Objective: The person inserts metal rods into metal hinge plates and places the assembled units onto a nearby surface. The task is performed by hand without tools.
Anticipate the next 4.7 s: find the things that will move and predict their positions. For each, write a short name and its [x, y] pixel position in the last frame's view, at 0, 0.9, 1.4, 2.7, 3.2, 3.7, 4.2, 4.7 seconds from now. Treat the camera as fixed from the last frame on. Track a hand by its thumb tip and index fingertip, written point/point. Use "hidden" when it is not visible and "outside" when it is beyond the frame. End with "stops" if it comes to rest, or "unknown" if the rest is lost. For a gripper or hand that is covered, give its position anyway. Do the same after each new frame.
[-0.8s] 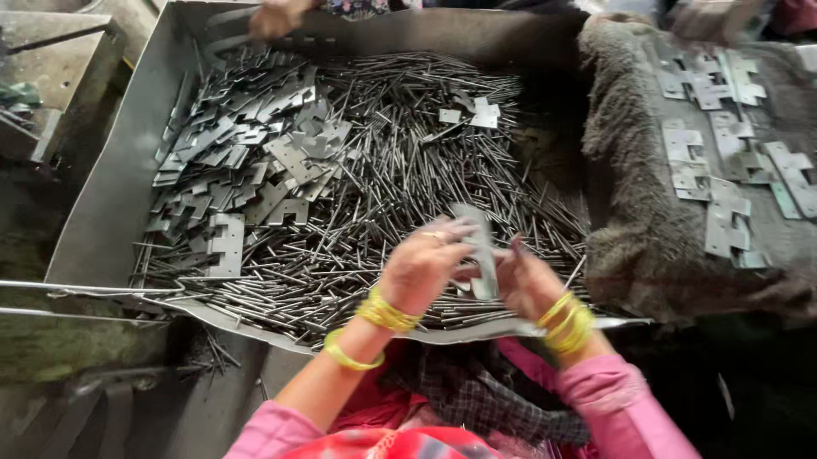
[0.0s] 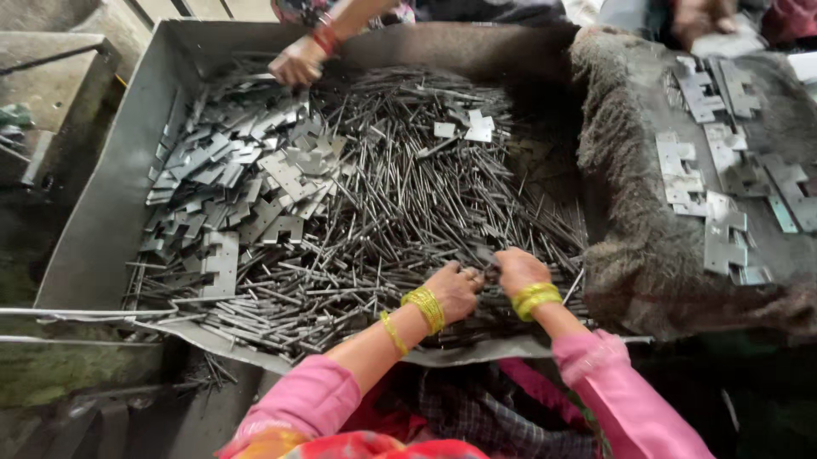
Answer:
notched steel hinge plate: [485, 259] [573, 273] [543, 256] [553, 295] [686, 156] [658, 157] stops
notched steel hinge plate: hidden hidden [460, 187] [550, 286] [693, 152] [675, 152] stops
notched steel hinge plate: hidden [489, 245] [489, 245] [489, 245] [483, 254] [499, 260] [506, 241] [509, 266]
thin steel rod: hidden [576, 253] [539, 234] [551, 291] [688, 154] hidden hidden hidden
left hand: [465, 306]/[463, 303] [441, 216]/[443, 213] [447, 178]/[447, 170] [538, 301]/[537, 285] [473, 261]/[460, 247] [479, 304]/[481, 288] [401, 326]/[404, 316] [450, 148]/[449, 147]
right hand: [501, 270]/[499, 265] [572, 251]/[559, 250] [537, 241]/[528, 238] [550, 307]/[546, 297] [661, 160]/[699, 153] [497, 243]/[475, 245] [494, 241]/[494, 242] [510, 248]/[502, 247]

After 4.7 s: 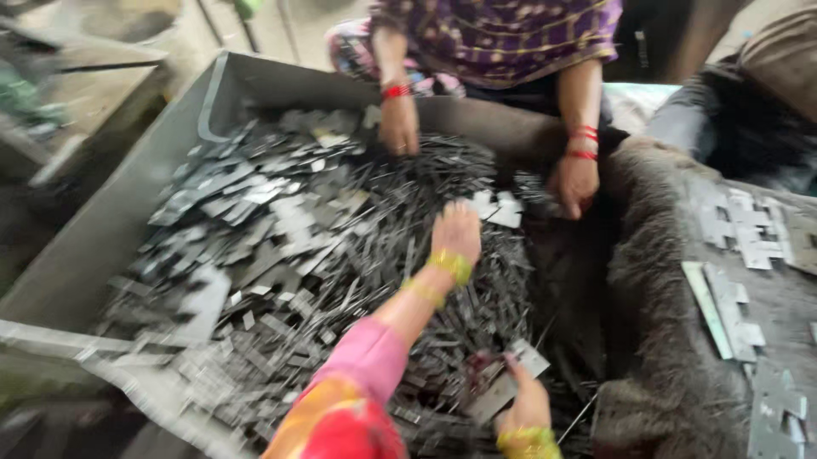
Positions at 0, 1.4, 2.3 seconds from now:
notched steel hinge plate: [507, 381] [514, 436] [744, 380]
shiny notched hinge plate: [492, 209] [491, 397] [713, 353]
left hand: [469, 225]/[468, 223] [445, 417]/[436, 369] [427, 404]/[423, 383]
right hand: [512, 356]/[503, 351] [537, 455]/[533, 436] [700, 381]/[758, 397]

